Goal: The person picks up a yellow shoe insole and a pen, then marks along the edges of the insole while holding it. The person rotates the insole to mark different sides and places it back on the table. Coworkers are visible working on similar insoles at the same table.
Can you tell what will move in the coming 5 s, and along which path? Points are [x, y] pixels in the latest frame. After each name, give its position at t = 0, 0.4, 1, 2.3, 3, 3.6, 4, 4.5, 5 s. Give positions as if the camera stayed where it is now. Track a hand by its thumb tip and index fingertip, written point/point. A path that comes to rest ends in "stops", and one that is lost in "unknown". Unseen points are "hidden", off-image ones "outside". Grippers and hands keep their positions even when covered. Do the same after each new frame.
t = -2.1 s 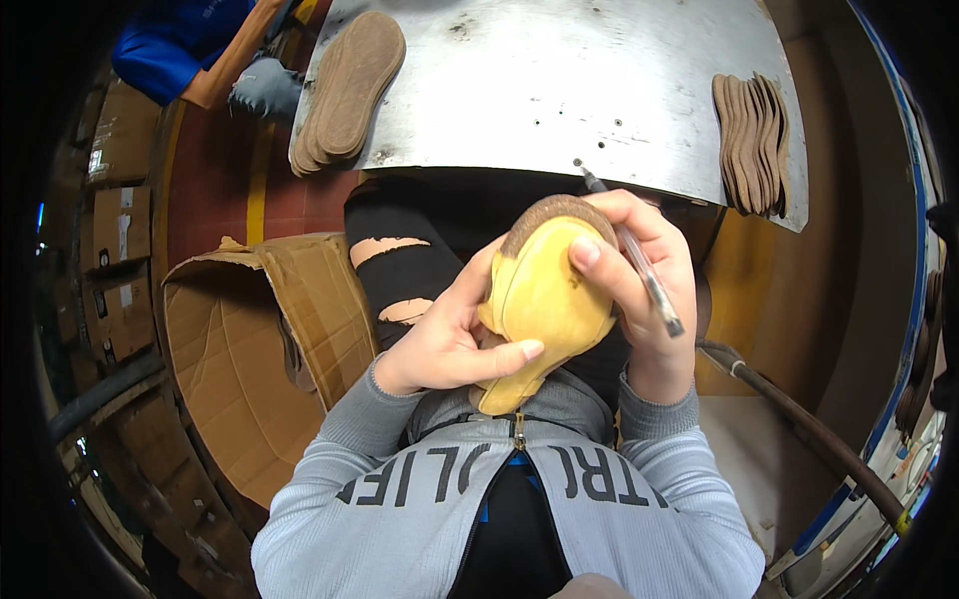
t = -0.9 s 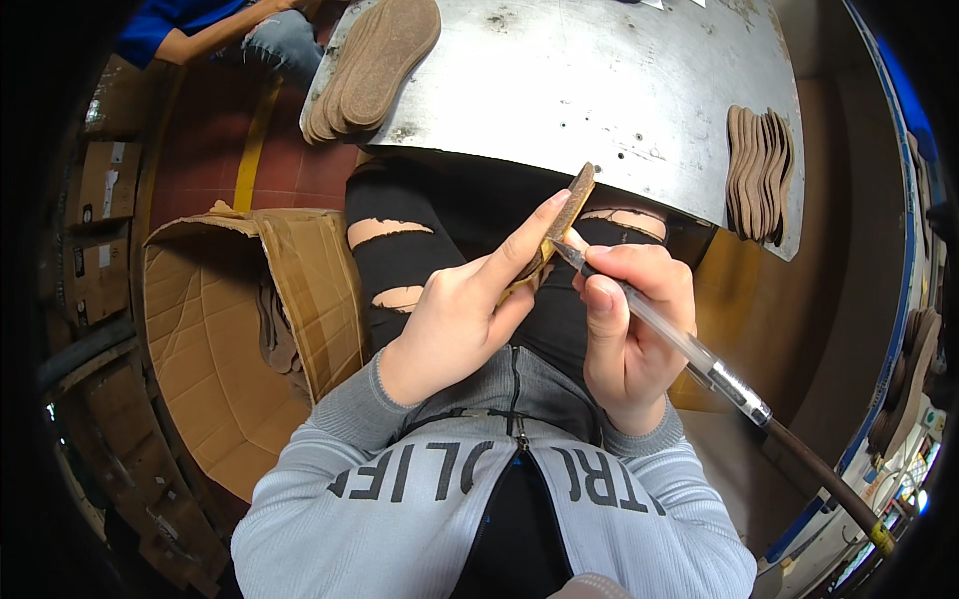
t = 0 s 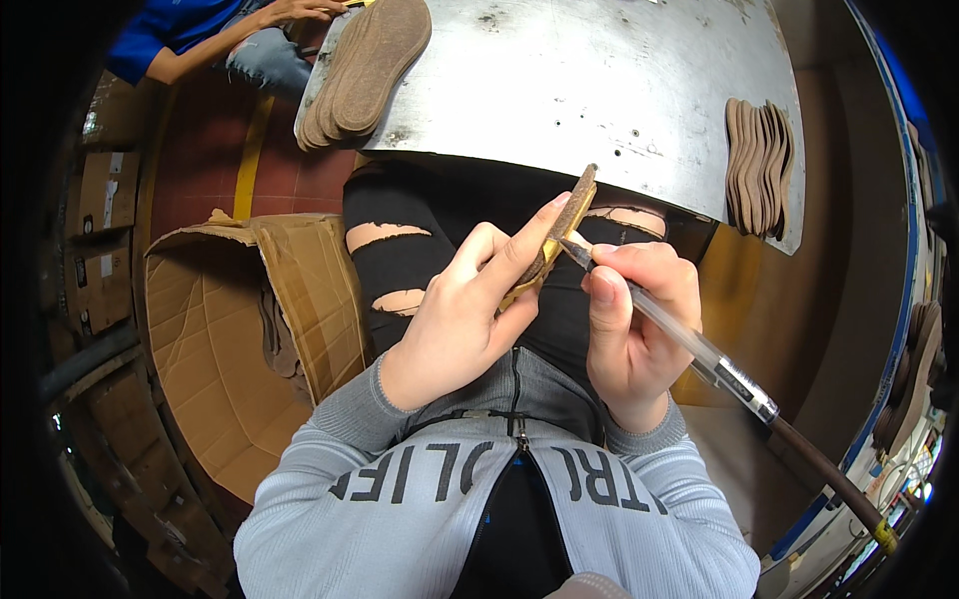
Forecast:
yellow and brown shoe insole: [548, 247] [553, 247] [542, 256] [541, 258] [538, 280] [518, 254] [503, 252] [508, 265] [507, 267]
clear pen with black grip: [665, 323] [670, 308] [590, 356] [590, 348] [593, 354] [673, 212] [698, 212] [746, 272] [739, 289]
left hand: [523, 291]/[561, 197] [534, 293]/[552, 194] [554, 284]/[556, 163] [541, 279]/[554, 164] [543, 282]/[553, 167] [515, 251]/[493, 150] [490, 276]/[452, 160] [502, 316]/[443, 174] [494, 329]/[435, 178]
right hand: [585, 273]/[600, 254] [599, 261]/[605, 242] [534, 293]/[556, 299] [539, 283]/[555, 294] [541, 282]/[555, 294] [682, 195]/[652, 200] [672, 202]/[638, 201] [659, 266]/[655, 255] [634, 283]/[636, 271]

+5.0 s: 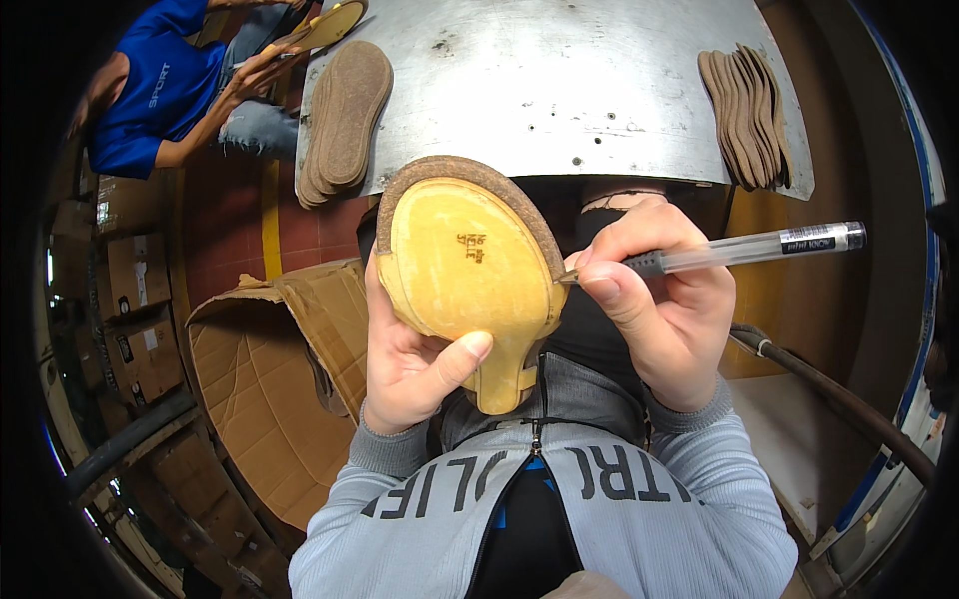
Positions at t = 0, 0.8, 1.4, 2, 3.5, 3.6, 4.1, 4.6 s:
yellow and brown shoe insole: [479, 285] [475, 293] [480, 290] [477, 288] [486, 264] [485, 263] [471, 279] [472, 280]
clear pen with black grip: [707, 256] [720, 257] [725, 254] [694, 218] [647, 203] [655, 204] [692, 230] [699, 233]
left hand: [479, 344]/[398, 219] [486, 355]/[382, 244] [487, 348]/[394, 242] [477, 327]/[400, 228] [453, 248]/[407, 194] [456, 250]/[405, 196] [413, 288]/[420, 221] [410, 293]/[432, 226]
right hand: [585, 277]/[590, 263] [592, 269]/[600, 257] [607, 267]/[611, 258] [635, 217]/[614, 220] [534, 222]/[536, 215] [540, 220]/[540, 215] [560, 262]/[561, 250] [575, 260]/[576, 248]

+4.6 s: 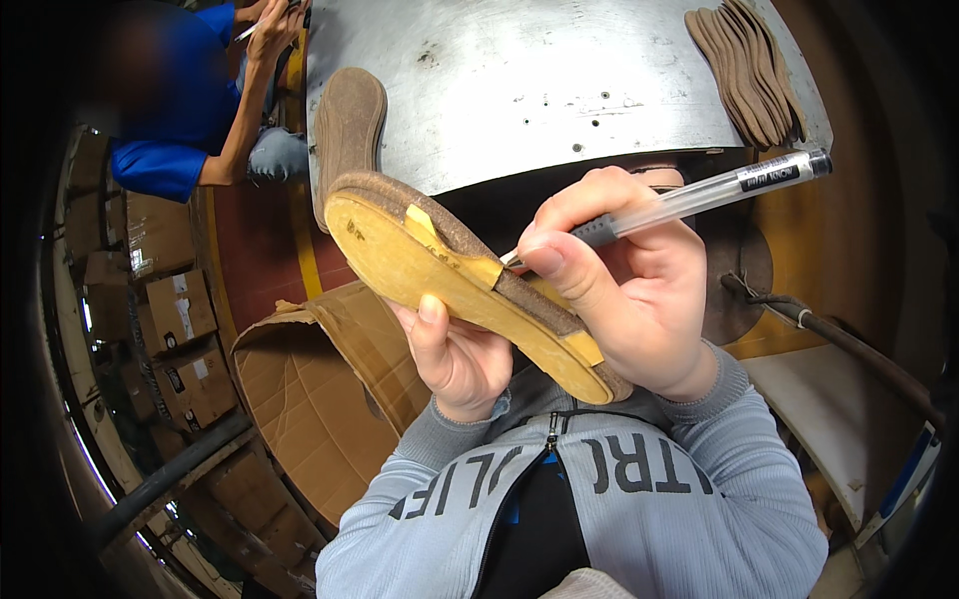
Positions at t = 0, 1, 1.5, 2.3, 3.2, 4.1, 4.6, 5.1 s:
yellow and brown shoe insole: [468, 285] [478, 254] [553, 275] [568, 267] [591, 280] [570, 283] [533, 333] [527, 337]
clear pen with black grip: [670, 207] [682, 217] [698, 216] [712, 199] [754, 194] [698, 230] [632, 277] [622, 276]
left hand: [410, 305]/[422, 239] [376, 302]/[351, 240] [497, 370]/[479, 314] [520, 386]/[500, 311] [499, 420]/[511, 346] [524, 396]/[538, 329] [557, 362]/[518, 260] [550, 331]/[537, 302]
right hand: [531, 258]/[535, 245] [587, 241]/[592, 192] [604, 231]/[598, 181] [631, 178]/[631, 151] [729, 168]/[716, 133] [596, 225]/[607, 184] [534, 302]/[535, 256] [534, 311]/[532, 259]

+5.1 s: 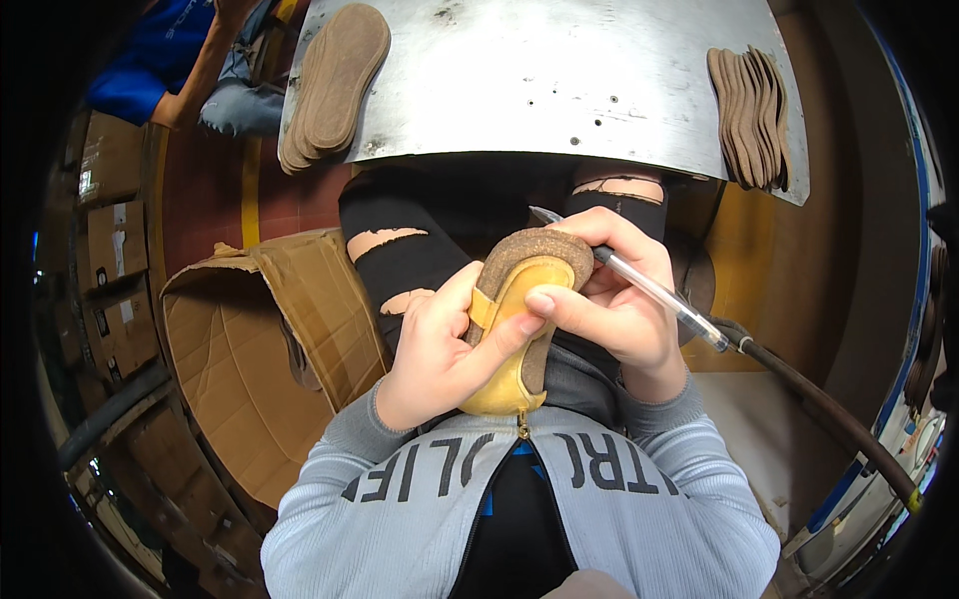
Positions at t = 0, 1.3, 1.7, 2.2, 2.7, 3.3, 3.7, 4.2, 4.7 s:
yellow and brown shoe insole: [517, 320] [542, 300] [546, 295] [549, 287] [561, 277] [536, 290] [532, 297] [536, 301] [521, 257]
clear pen with black grip: [632, 276] [666, 245] [669, 237] [670, 232] [687, 220] [660, 243] [654, 247] [660, 245] [665, 291]
left hand: [539, 317]/[525, 285] [524, 346]/[532, 320] [530, 342]/[531, 321] [535, 338]/[531, 320] [532, 359]/[539, 288] [528, 322]/[531, 276] [517, 327]/[520, 274] [520, 338]/[521, 254] [518, 276]/[514, 214]
right hand: [536, 294]/[541, 240] [575, 244]/[580, 197] [580, 242]/[589, 192] [597, 240]/[602, 182] [617, 216]/[620, 166] [577, 242]/[576, 194] [572, 254]/[567, 213] [576, 251]/[569, 210] [649, 290]/[608, 203]

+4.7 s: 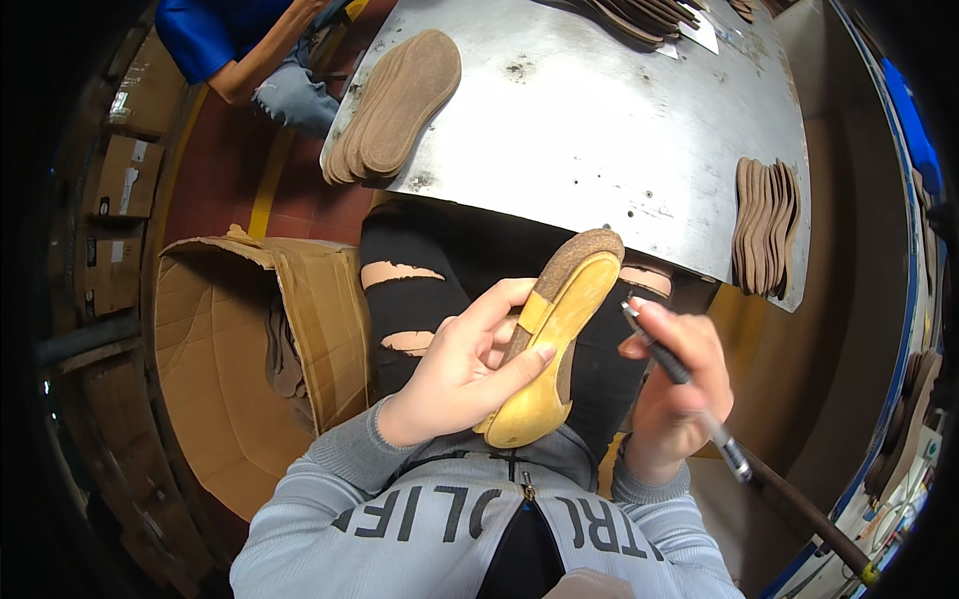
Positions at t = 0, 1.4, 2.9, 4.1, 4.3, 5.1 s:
yellow and brown shoe insole: [554, 332] [561, 322] [567, 312] [549, 338] [536, 341] [536, 331]
clear pen with black grip: [686, 389] [627, 400] [608, 421] [692, 299] [702, 308] [717, 326]
left hand: [549, 350]/[555, 292] [550, 358]/[557, 293] [556, 348]/[565, 272] [536, 351]/[528, 272] [522, 355]/[511, 281] [527, 357]/[504, 291]
right hand: [678, 388]/[652, 308] [562, 348]/[584, 340] [549, 349]/[570, 357] [691, 284]/[664, 280] [665, 300]/[646, 288] [626, 299]/[628, 296]

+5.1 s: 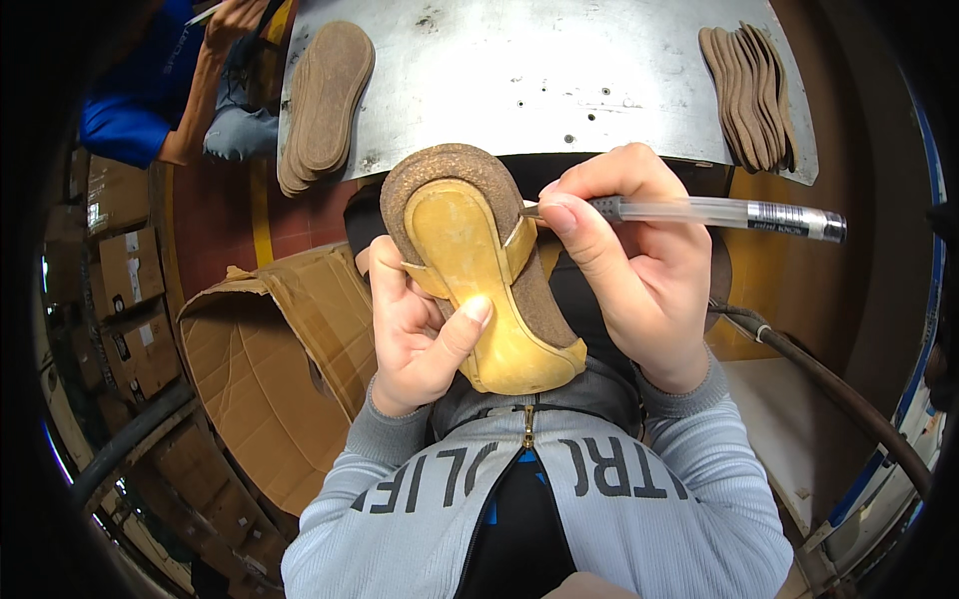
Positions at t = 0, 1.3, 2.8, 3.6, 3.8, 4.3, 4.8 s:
yellow and brown shoe insole: [479, 274] [475, 300] [487, 278] [484, 277] [485, 284] [479, 295] [483, 295]
clear pen with black grip: [682, 213] [705, 265] [672, 241] [679, 261] [706, 248] [723, 281] [727, 279]
left hand: [478, 304]/[431, 243] [466, 348]/[397, 222] [463, 287]/[425, 210] [464, 297]/[417, 213] [465, 305]/[413, 209] [459, 327]/[401, 210] [459, 323]/[398, 206]
right hand: [546, 211]/[554, 206] [569, 280]/[586, 253] [542, 260]/[546, 245] [530, 278]/[538, 256] [555, 248]/[565, 229] [573, 267]/[594, 254] [580, 261]/[599, 247]

